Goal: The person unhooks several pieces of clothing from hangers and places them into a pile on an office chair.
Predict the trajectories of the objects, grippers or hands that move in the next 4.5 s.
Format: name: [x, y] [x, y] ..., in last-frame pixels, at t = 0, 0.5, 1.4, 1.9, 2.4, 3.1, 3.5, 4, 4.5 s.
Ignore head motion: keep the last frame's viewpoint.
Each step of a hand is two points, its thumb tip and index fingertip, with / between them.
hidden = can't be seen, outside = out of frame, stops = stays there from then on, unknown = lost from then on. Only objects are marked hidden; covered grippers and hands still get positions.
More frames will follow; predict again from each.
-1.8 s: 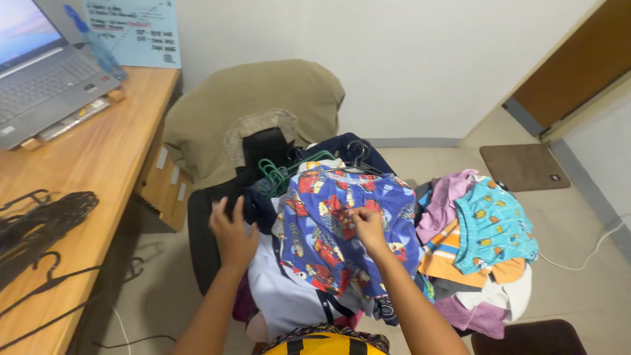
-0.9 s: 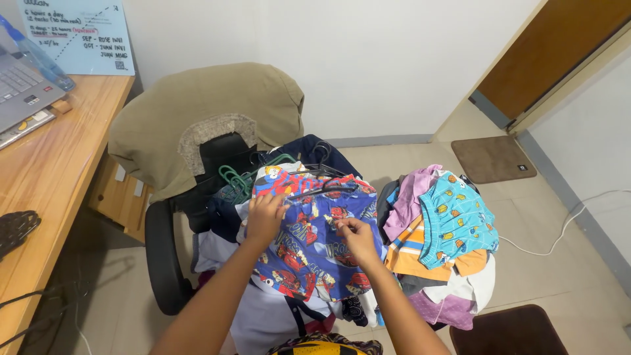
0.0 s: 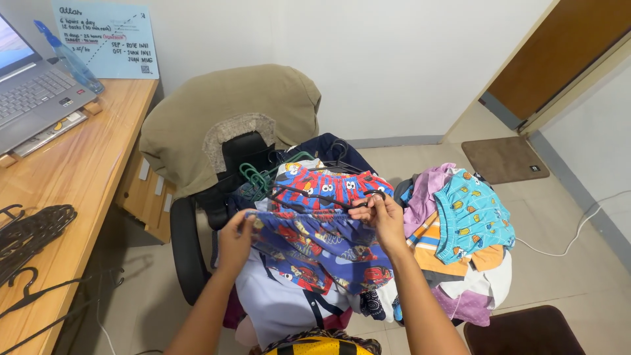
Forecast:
blue car-print shorts: [320, 248] [343, 255] [512, 203] [476, 227] [481, 224] stops
black plastic hanger: [330, 204] [378, 175] outside [626, 257] [441, 226] [289, 247] [202, 255] [71, 297] [55, 300]
left hand: [253, 217]/[256, 213] [319, 214]/[322, 213] [570, 156]/[583, 161] [438, 244]/[432, 241] [397, 242]/[397, 201] [282, 255]/[284, 221] [206, 271]/[190, 239] [71, 329]/[57, 286] [62, 335]/[40, 296]
right hand: [375, 196]/[369, 204] [437, 187]/[422, 197] outside outside [478, 208]/[465, 218] [316, 196]/[314, 205] [269, 209]/[268, 205] [259, 215]/[257, 215] [263, 214]/[261, 215]

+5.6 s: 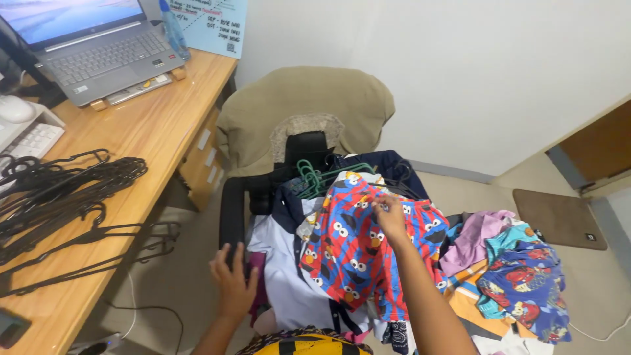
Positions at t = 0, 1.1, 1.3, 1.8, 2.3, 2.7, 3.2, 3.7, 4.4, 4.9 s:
red and blue Elmo-print shorts: [373, 242] [382, 252] [389, 261] [382, 270] [373, 265] [371, 261] [359, 266] [370, 285] [561, 240] [554, 261]
black plastic hanger: [392, 192] [395, 208] [391, 218] [384, 226] [382, 230] [376, 238] [389, 221] [467, 214] outside outside
left hand: [254, 267]/[235, 242] [325, 253]/[325, 234] [335, 236]/[333, 218] [342, 224]/[344, 218] [325, 215]/[326, 210] [332, 209]/[334, 204] [317, 215]/[320, 212] [380, 255]/[381, 257] outside [557, 322]/[551, 315]
right hand: [374, 203]/[376, 204] [403, 211]/[404, 213] [398, 220]/[399, 221] [389, 228]/[388, 225] [385, 234]/[382, 229] [374, 247]/[369, 242] [412, 239]/[417, 233] [494, 240]/[506, 231] outside outside

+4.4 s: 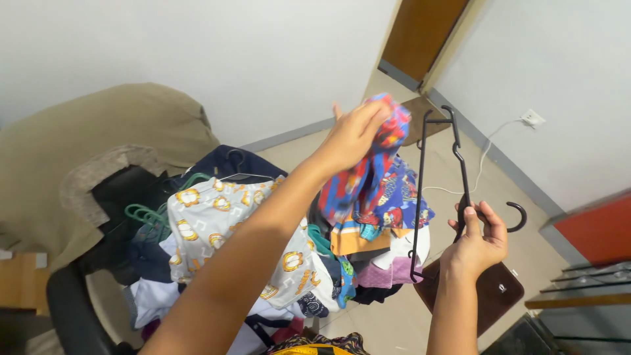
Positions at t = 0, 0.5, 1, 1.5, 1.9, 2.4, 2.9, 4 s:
red and blue Elmo-print shorts: [367, 158] [395, 168] [390, 188] stops
black plastic hanger: [442, 197] [476, 202] [386, 235] [266, 259] [185, 295] outside outside outside
left hand: [383, 111]/[387, 111] [405, 218]/[402, 214] [350, 255]/[345, 219] [261, 281]/[237, 236] [196, 322]/[172, 282] outside outside outside
right hand: [470, 209]/[483, 204] [502, 224]/[513, 222] [396, 201]/[400, 194] [275, 235]/[273, 228] [194, 271]/[192, 259] [159, 273]/[160, 264] [156, 277]/[158, 270] [246, 201]/[250, 191]

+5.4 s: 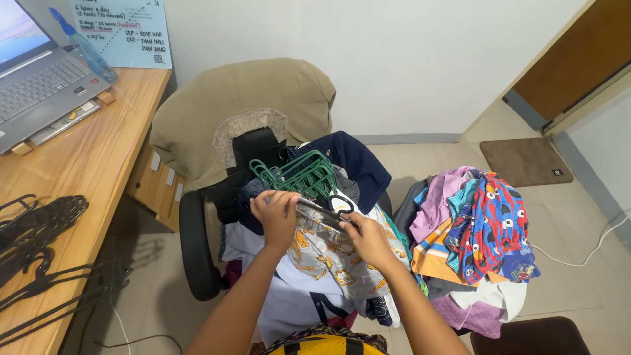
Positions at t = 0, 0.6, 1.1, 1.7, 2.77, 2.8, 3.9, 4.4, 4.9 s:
gray Garfield-print shorts: [330, 251] [322, 251] [335, 259] [391, 239] [477, 226] stops
black plastic hanger: [320, 212] [333, 206] [358, 175] [450, 224] [507, 274] [503, 271] [214, 258] [50, 306] [37, 310]
left hand: [297, 198]/[299, 197] [274, 203]/[278, 203] [295, 210]/[304, 214] [427, 137]/[433, 139] [423, 251]/[422, 225] [422, 251]/[423, 222] [210, 265]/[213, 258] [77, 305]/[75, 303] [55, 302]/[65, 299]
right hand: [342, 224]/[343, 217] [358, 233]/[355, 238] [391, 197]/[379, 206] [470, 236]/[455, 241] [518, 282]/[505, 282] [513, 279]/[500, 279] [233, 242]/[234, 247] [210, 246]/[208, 241] [227, 240]/[229, 235]

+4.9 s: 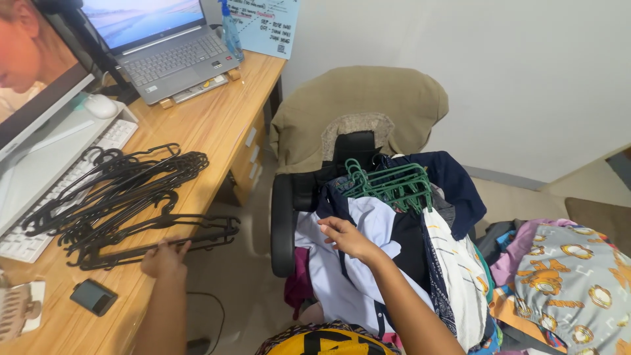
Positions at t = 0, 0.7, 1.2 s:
left hand: [163, 239]/[169, 239] [187, 241]/[158, 247] [237, 244]/[218, 234]
right hand: [322, 227]/[319, 223] [366, 234]/[372, 232] [359, 237]/[373, 229]

